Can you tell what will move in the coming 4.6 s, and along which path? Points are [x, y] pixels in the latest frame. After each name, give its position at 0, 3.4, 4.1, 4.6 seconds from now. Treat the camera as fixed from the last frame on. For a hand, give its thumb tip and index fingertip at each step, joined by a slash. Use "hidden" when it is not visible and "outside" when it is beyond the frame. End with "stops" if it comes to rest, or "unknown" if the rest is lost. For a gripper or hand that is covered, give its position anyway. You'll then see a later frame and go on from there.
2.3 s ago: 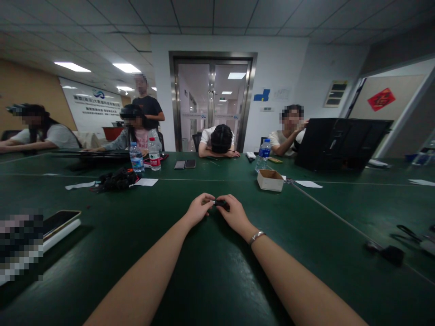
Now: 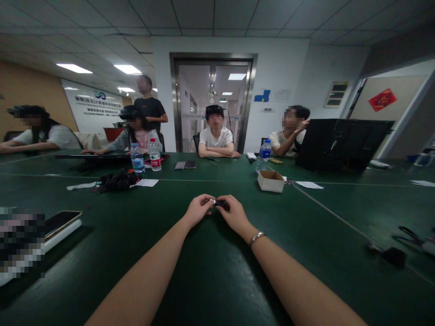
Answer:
small silver metal connector: [213, 202] hidden [85, 226] [85, 226]
small silver metal connector: [371, 247] hidden [217, 210] [214, 210]
left hand: [215, 201]/[216, 200] [92, 234]/[112, 224] [219, 213]/[220, 209] [150, 203]/[151, 199]
right hand: [219, 207]/[217, 202] [215, 214]/[211, 212] [224, 214]/[222, 207] [220, 213]/[221, 207]

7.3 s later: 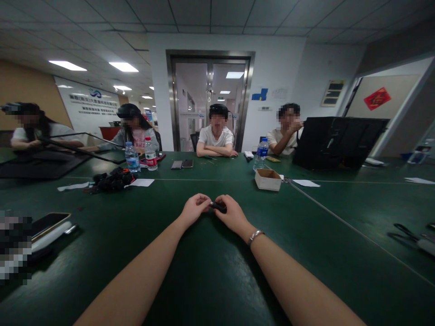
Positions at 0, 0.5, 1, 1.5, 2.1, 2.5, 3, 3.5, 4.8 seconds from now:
left hand: [212, 202]/[209, 201] [212, 201]/[211, 202] [211, 199]/[208, 205] [209, 196]/[204, 209] [211, 200]/[209, 202] [212, 205]/[210, 200] [209, 199]/[209, 198] [209, 199]/[209, 202] [212, 203]/[211, 203]

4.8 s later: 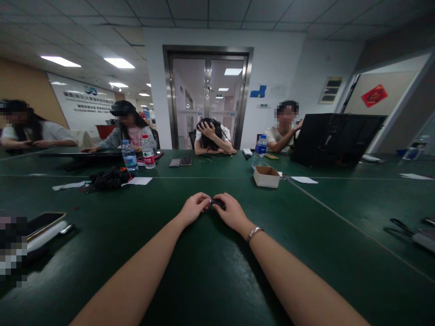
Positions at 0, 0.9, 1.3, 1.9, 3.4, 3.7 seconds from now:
left hand: [211, 201]/[210, 200] [210, 196]/[207, 207] [210, 198]/[206, 207] [209, 198]/[206, 205] [211, 201]/[207, 211] [166, 210]/[162, 205]
right hand: [215, 205]/[213, 201] [215, 205]/[212, 201] [214, 207]/[212, 202] [214, 206]/[211, 202] [210, 209]/[211, 208] [220, 200]/[220, 206]

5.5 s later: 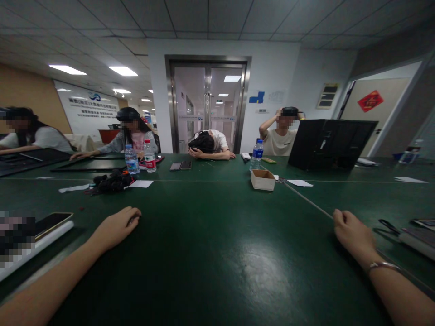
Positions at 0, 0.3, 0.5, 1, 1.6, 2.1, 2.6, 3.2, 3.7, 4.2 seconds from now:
small silver metal connector: hidden hidden hidden hidden [308, 216] [308, 216] [308, 216] [296, 207] hidden hidden
left hand: [138, 219]/[140, 218] [174, 208]/[174, 208] [176, 206]/[176, 207] [190, 209]/[191, 208] [218, 206]/[217, 209] [219, 208]/[218, 211] unknown
right hand: [335, 211]/[334, 222] [329, 213]/[331, 223] [325, 219]/[329, 230] [319, 221]/[327, 228] [226, 224]/[219, 225] unknown

